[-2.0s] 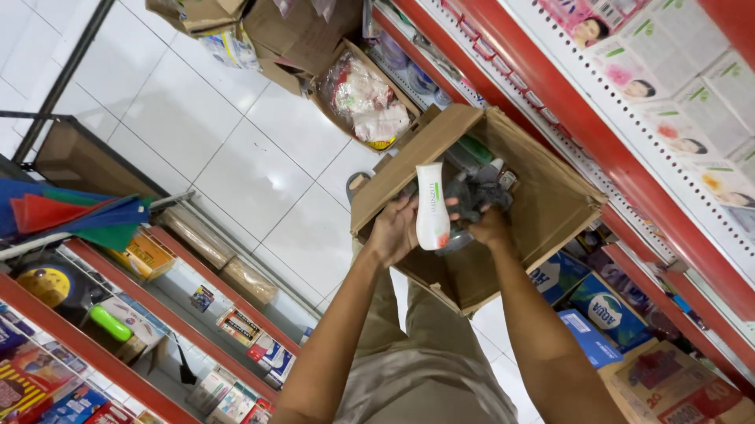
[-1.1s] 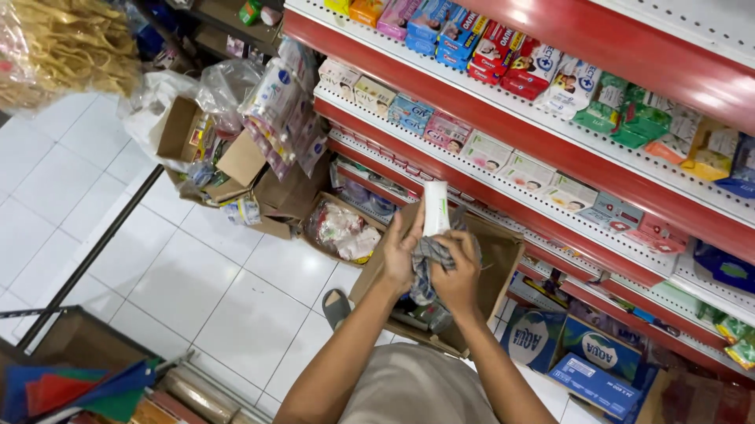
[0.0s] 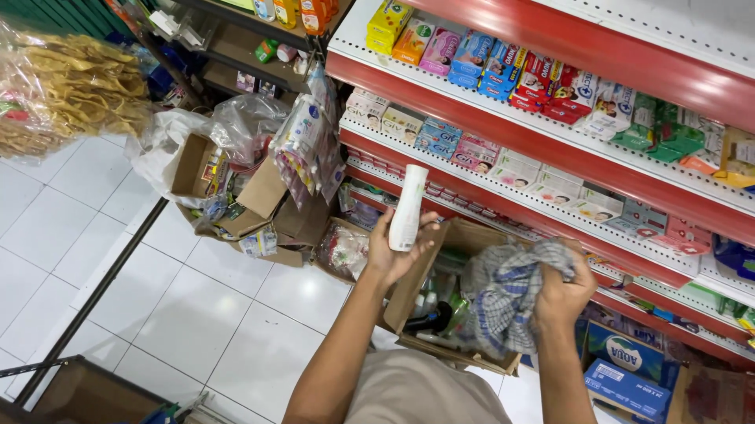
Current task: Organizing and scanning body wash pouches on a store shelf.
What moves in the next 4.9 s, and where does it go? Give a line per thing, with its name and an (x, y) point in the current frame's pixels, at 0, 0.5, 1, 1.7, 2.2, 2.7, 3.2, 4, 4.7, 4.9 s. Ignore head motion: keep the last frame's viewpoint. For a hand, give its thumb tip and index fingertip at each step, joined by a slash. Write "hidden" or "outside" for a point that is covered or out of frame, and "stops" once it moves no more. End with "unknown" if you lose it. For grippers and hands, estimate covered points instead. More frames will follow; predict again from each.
white Shinzui body wash bottle: (407, 210) (474, 232) (451, 219) (485, 224) (453, 216) (451, 214) (408, 256) (380, 260) (423, 252) (421, 243)
grey checked cloth: (510, 292) (481, 191) (462, 290) (501, 221) (497, 233) (491, 217) (462, 255) stops
black barcode scanner: (429, 318) (429, 318) (429, 318) (429, 318) (429, 318) (429, 318) (429, 318) (446, 299) (491, 275) (510, 271)
left hand: (391, 209)/(423, 203) (456, 225)/(480, 225) (455, 227)/(450, 203) (472, 238)/(483, 212) (439, 217)/(464, 202) (444, 213)/(468, 204) (395, 251)/(405, 242) (369, 256)/(380, 254) (414, 254)/(418, 240) (413, 248)/(417, 235)
right hand: (538, 258)/(542, 245) (490, 169)/(491, 161) (485, 268)/(481, 258) (511, 233)/(502, 217) (490, 264)/(489, 239) (488, 260)/(484, 240) (477, 305)/(484, 300) (421, 300)/(422, 305) (476, 312)/(480, 293) (482, 311)/(489, 284)

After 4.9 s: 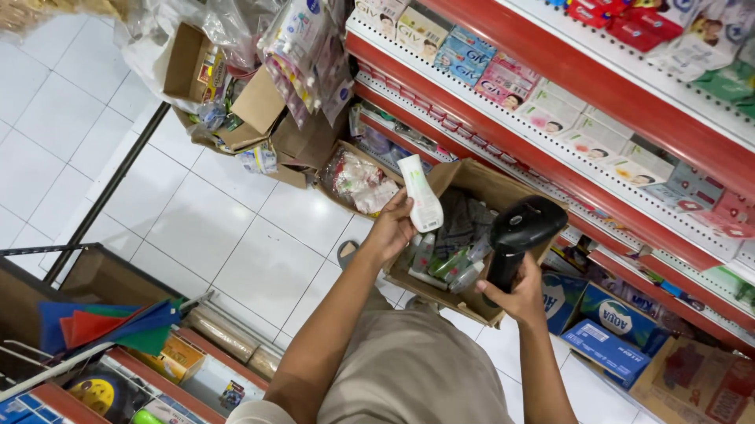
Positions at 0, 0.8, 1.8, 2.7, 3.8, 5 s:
white Shinzui body wash bottle: (420, 194) (434, 164) (420, 169) (404, 188) hidden hidden
black barcode scanner: (517, 239) (477, 247) (475, 249) (441, 244) hidden hidden
left hand: (411, 200)/(418, 184) (422, 168)/(427, 147) (406, 172)/(412, 158) (389, 184)/(408, 183) unknown
right hand: (477, 279)/(491, 250) (464, 282)/(467, 256) (471, 277)/(474, 245) (435, 246)/(441, 234) unknown

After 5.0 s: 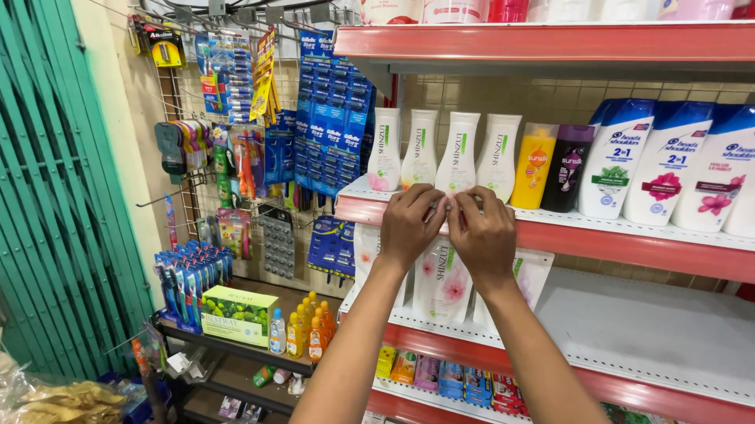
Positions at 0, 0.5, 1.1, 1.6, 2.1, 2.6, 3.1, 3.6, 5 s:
left hand: (445, 201)/(440, 195) (442, 212)/(445, 197) (438, 215)/(440, 197) (439, 215)/(439, 195) (441, 215)/(440, 194) (441, 216)/(439, 194) (441, 231)/(441, 205) outside outside
right hand: (454, 204)/(458, 198) (455, 204)/(460, 197) (450, 204)/(455, 198) (449, 204)/(453, 198) (448, 206)/(453, 196) (449, 205)/(453, 197) (454, 221)/(456, 200) outside outside

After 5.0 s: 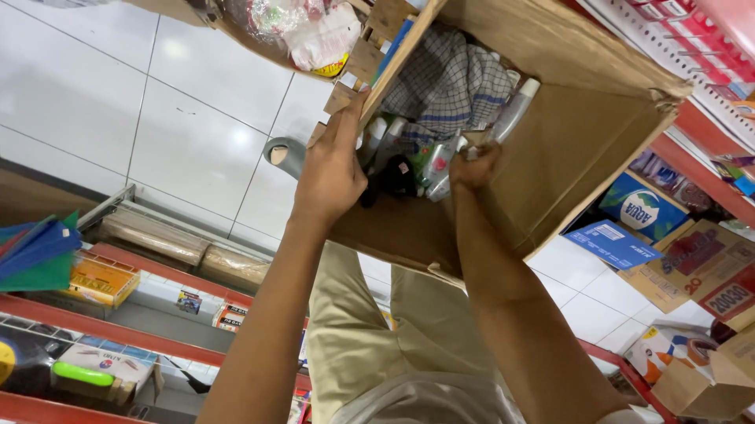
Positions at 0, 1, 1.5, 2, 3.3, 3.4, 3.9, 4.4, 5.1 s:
grey checked cloth: (446, 85) (446, 85) (446, 85) (446, 85) (473, 320) (415, 283) (275, 216) (639, 385) (669, 309)
pale lavender bottle with white cap: (511, 115) (510, 116) (340, 184) (243, 285) (440, 250) (465, 198) hidden outside (467, 259)
left hand: (345, 153)/(360, 88) (374, 166)/(384, 91) (254, 64)/(376, 27) (78, 208)/(265, 115) (338, 210)/(498, 194) (300, 193)/(473, 197) unknown
right hand: (463, 146)/(483, 139) (505, 132)/(494, 134) (362, 286)/(422, 241) (452, 193)/(447, 181) outside/(369, 371) outside/(359, 344) outside outside unknown

